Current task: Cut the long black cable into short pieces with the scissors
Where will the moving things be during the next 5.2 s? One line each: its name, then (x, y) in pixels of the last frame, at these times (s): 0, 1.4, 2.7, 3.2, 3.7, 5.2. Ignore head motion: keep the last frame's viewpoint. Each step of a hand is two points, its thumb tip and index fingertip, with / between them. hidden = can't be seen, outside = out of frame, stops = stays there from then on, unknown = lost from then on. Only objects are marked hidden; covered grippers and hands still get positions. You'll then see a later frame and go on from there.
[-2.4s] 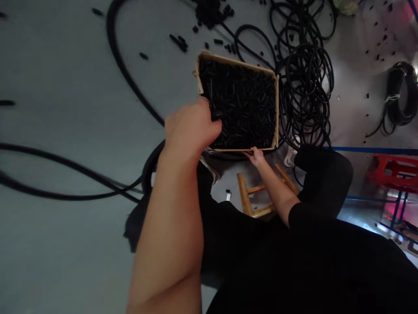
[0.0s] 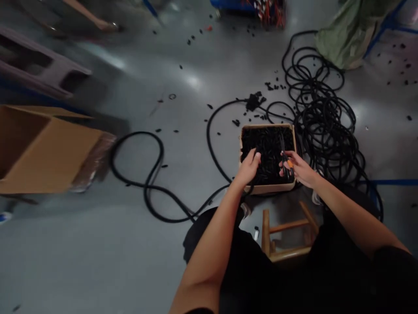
orange-handled scissors: (286, 159) (276, 175) (277, 173) (279, 174) (280, 173) (276, 171)
long black cable: (219, 190) (264, 169) (264, 168) (258, 175) (256, 170) (260, 171)
left hand: (261, 153)/(261, 152) (271, 169)/(261, 171) (271, 166)/(262, 166) (267, 165)/(263, 170) (263, 160)/(258, 163) (259, 175)/(267, 170)
right hand: (281, 164)/(283, 156) (277, 179)/(276, 170) (274, 176)/(276, 168) (277, 179)/(277, 171) (280, 178)/(279, 170) (273, 183)/(276, 171)

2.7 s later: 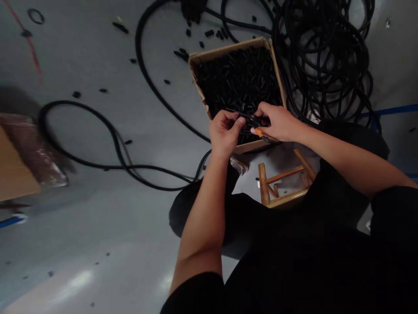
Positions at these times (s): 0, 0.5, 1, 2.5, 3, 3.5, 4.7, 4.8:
long black cable: (236, 122) (229, 136) (225, 127) (235, 127) (242, 121) (229, 138) (249, 125) (249, 126)
left hand: (245, 118)/(236, 120) (235, 118)/(236, 126) (229, 110)/(227, 115) (235, 132)/(243, 124) (242, 118)/(236, 118) (238, 120)/(241, 129) (255, 121)/(246, 124) (254, 120)/(246, 125)
right hand: (254, 131)/(254, 118) (258, 135)/(256, 124) (264, 132)/(260, 120) (254, 141)/(255, 123) (250, 134)/(256, 122) (256, 137)/(257, 125) (260, 131)/(263, 121) (258, 132)/(263, 123)

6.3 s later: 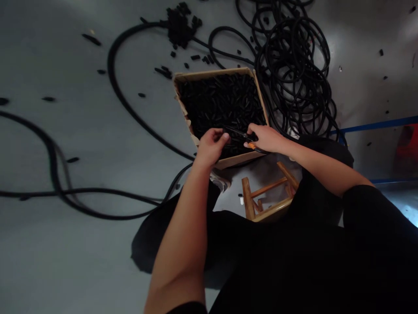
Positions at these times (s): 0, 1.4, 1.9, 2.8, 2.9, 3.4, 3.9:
long black cable: (223, 136) (224, 152) (224, 159) (226, 148) (226, 147) (222, 155) (226, 155)
left hand: (231, 134)/(225, 135) (233, 139)/(233, 146) (241, 142)/(238, 148) unknown

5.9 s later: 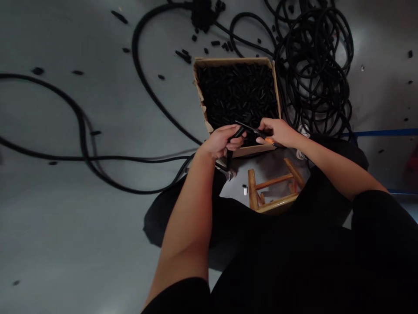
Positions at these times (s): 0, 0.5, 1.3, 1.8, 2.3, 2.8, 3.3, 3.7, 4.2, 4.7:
long black cable: (233, 143) (232, 136) (242, 145) (239, 148) (240, 137) (241, 138) (237, 141) (238, 141) (236, 136) (243, 137)
left hand: (246, 128)/(244, 135) (237, 117)/(235, 121) (254, 121)/(248, 133) (254, 130)/(249, 139) (240, 118)/(233, 123) (246, 119)/(242, 125) (248, 121)/(245, 131) (246, 118)/(248, 130) (244, 119)/(239, 126) (248, 121)/(242, 122)
right hand: (256, 141)/(262, 133) (263, 139)/(264, 130) (258, 139)/(260, 130) (257, 142)/(260, 133) (266, 141)/(263, 132) (263, 136)/(263, 129) (258, 138)/(262, 131) (258, 137)/(261, 129) (260, 136)/(262, 128) (262, 139)/(261, 132)

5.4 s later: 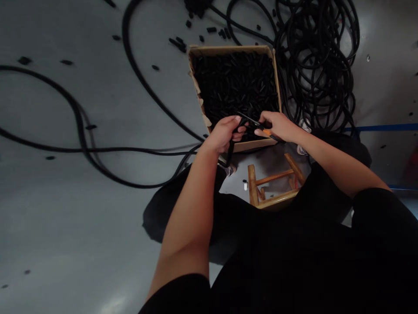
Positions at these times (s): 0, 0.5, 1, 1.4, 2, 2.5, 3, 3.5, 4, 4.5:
long black cable: (234, 138) (234, 132) (242, 134) (238, 138) (235, 136) (240, 134) (237, 138) (238, 141) (241, 139) (236, 144)
left hand: (249, 115)/(246, 125) (242, 112)/(238, 117) (248, 117)/(242, 118) (253, 117)/(247, 125) (243, 118)/(241, 122) (245, 117)/(241, 117) (253, 120)/(243, 125) (256, 123)/(244, 126) (253, 120)/(244, 127) (250, 126)/(250, 131)

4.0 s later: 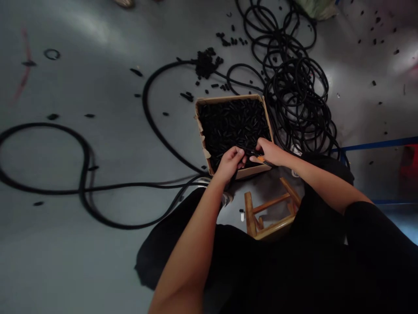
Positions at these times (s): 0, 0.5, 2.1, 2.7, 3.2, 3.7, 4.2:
right hand: (250, 163)/(258, 151) (250, 166)/(259, 153) (260, 159)/(263, 152) (250, 163)/(260, 151) (256, 161)/(263, 149) (260, 162)/(260, 154) (252, 163)/(261, 151)

